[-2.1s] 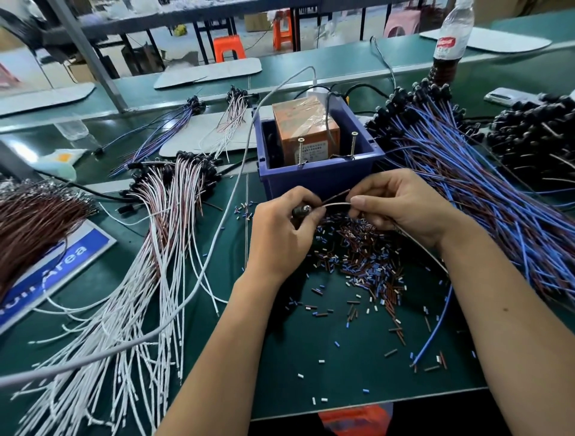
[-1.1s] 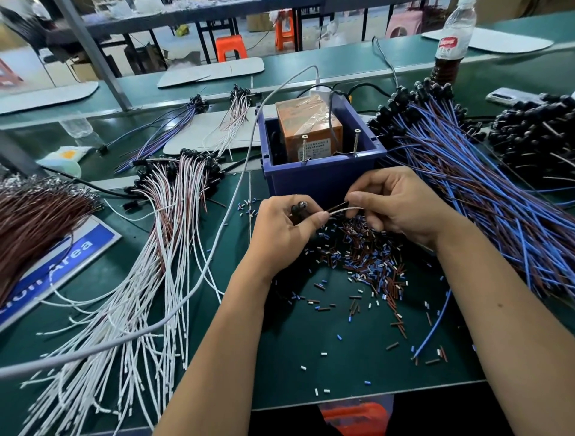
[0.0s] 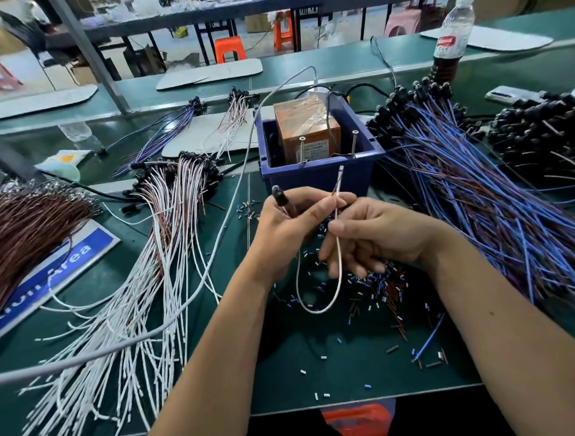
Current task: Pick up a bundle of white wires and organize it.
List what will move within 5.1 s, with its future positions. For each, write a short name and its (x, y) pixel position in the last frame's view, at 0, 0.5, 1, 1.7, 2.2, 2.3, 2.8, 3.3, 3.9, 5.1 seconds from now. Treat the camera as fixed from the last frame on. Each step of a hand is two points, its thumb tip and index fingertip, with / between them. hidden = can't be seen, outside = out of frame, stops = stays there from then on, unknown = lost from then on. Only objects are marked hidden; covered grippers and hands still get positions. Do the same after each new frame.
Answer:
white and brown wire with black lamp: (316, 311) (284, 260) (289, 258) (338, 294) (336, 256) (339, 256) (338, 257) (469, 250) outside hidden
left hand: (332, 200)/(340, 203) (322, 199)/(332, 213) (316, 196)/(326, 207) (323, 187)/(327, 191) (278, 171)/(283, 175) (284, 170)/(289, 175) (287, 169)/(294, 175) (445, 126)/(455, 132) outside outside
right hand: (329, 223)/(319, 253) (338, 189)/(331, 201) (350, 178)/(340, 196) (350, 173)/(345, 178) (372, 152)/(366, 165) (371, 151)/(367, 170) (366, 147)/(365, 169) (574, 111)/(557, 131) outside outside

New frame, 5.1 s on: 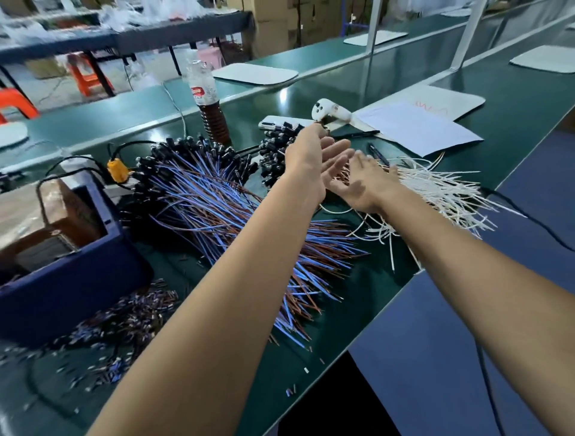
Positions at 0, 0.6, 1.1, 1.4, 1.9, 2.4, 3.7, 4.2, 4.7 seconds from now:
white and brown wire with black lamp: hidden hidden hidden hidden outside outside outside (99, 315) (59, 330)
bundle of blue and brown wires: (216, 202) (216, 202) (216, 202) (216, 202) (216, 202) (216, 202) (216, 202) (204, 219) (220, 216)
left hand: (326, 138)/(336, 143) (58, 310)/(64, 351) outside outside outside outside outside (36, 310)/(69, 334) outside/(8, 344)
right hand: (323, 176)/(356, 150) (97, 310)/(93, 317) outside outside outside outside (64, 246)/(68, 250) (182, 254)/(189, 208) (218, 264)/(213, 188)

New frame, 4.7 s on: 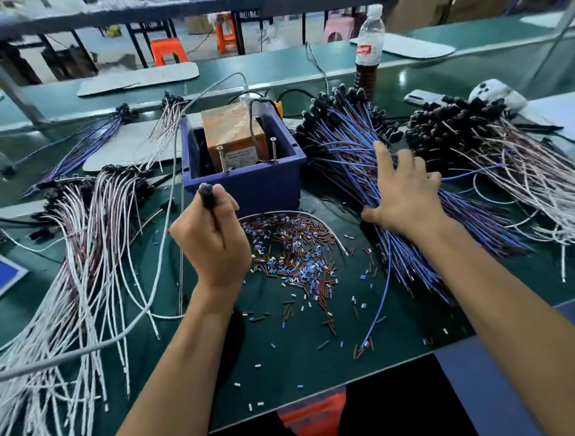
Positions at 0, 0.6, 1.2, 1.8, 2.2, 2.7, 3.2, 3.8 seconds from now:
white and brown wire with black lamp: (265, 213) (272, 216) (253, 223) (255, 223) (256, 225) (250, 229) (285, 213) (289, 215)
left hand: (208, 192)/(231, 211) (219, 189)/(239, 213) (201, 183)/(233, 207) (180, 188)/(214, 207) (181, 189)/(215, 208) (179, 190)/(213, 207) (289, 225)/(283, 213) (278, 217)/(278, 224)
right hand: (358, 214)/(380, 142) (371, 205)/(378, 133) (267, 186)/(277, 188) (302, 214)/(309, 212) (300, 216)/(301, 214) (291, 224)/(293, 224) (300, 197)/(305, 180) (300, 202)/(308, 183)

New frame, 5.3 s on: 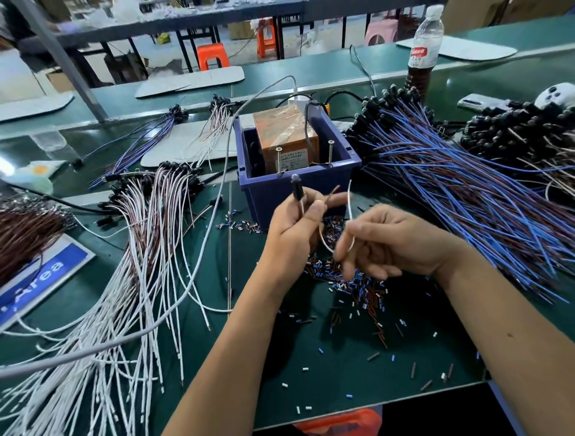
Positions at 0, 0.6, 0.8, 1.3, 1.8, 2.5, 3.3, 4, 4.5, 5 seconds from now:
white and brown wire with black lamp: (331, 248) (321, 240) (315, 240) (306, 250) (328, 243) (339, 231) (314, 223) (339, 208) outside outside
left hand: (319, 201)/(319, 211) (326, 208)/(328, 216) (321, 206)/(322, 216) (317, 210)/(319, 221) (321, 200)/(327, 209) (319, 197)/(324, 202) (264, 188)/(271, 183) (287, 179)/(293, 171) outside outside
right hand: (347, 223)/(336, 255) (368, 180)/(356, 197) (366, 184)/(356, 193) (368, 181)/(365, 186) (349, 195)/(335, 197) (342, 200)/(333, 184) (342, 206)/(326, 176) (383, 169)/(371, 157) outside outside

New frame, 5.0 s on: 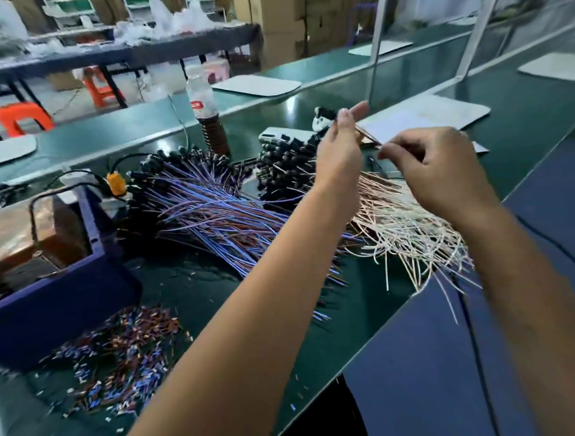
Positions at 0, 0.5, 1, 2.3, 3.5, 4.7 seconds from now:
left hand: (344, 116)/(370, 118) (289, 205)/(280, 217) (291, 200)/(283, 214) (256, 260)/(240, 263) (246, 268)/(249, 273) outside
right hand: (382, 146)/(381, 158) (347, 159)/(341, 147) (318, 167)/(330, 150) (323, 218)/(320, 235) (288, 208)/(285, 217) outside

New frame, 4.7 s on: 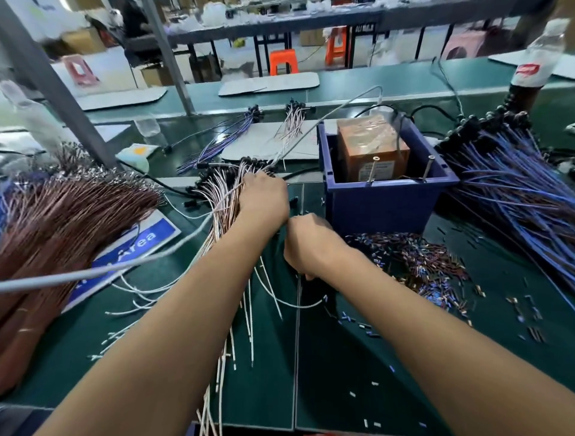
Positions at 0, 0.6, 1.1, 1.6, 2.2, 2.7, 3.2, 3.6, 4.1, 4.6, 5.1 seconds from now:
white and brown wire with black lamp: hidden (289, 169) (322, 150) (414, 219) (409, 233) (420, 234) (416, 235) (406, 251) (411, 290) (408, 293) (406, 268)
left hand: (271, 200)/(270, 196) (287, 111)/(290, 116) (239, 80)/(243, 98) (404, 225)/(405, 216) (385, 233)/(378, 246) (370, 230)/(374, 240) (392, 218)/(404, 221) (403, 226)/(410, 230) (405, 235)/(414, 249) (406, 234)/(416, 246) (395, 219)/(402, 223)
right hand: (298, 239)/(298, 249) (279, 181)/(277, 192) (362, 161)/(357, 186) (417, 214)/(415, 215) (430, 219)/(429, 224) (475, 242)/(452, 241) (412, 252)/(410, 267) (400, 266)/(403, 279) (433, 211)/(417, 215) (424, 211)/(423, 222) (399, 244)/(400, 259)

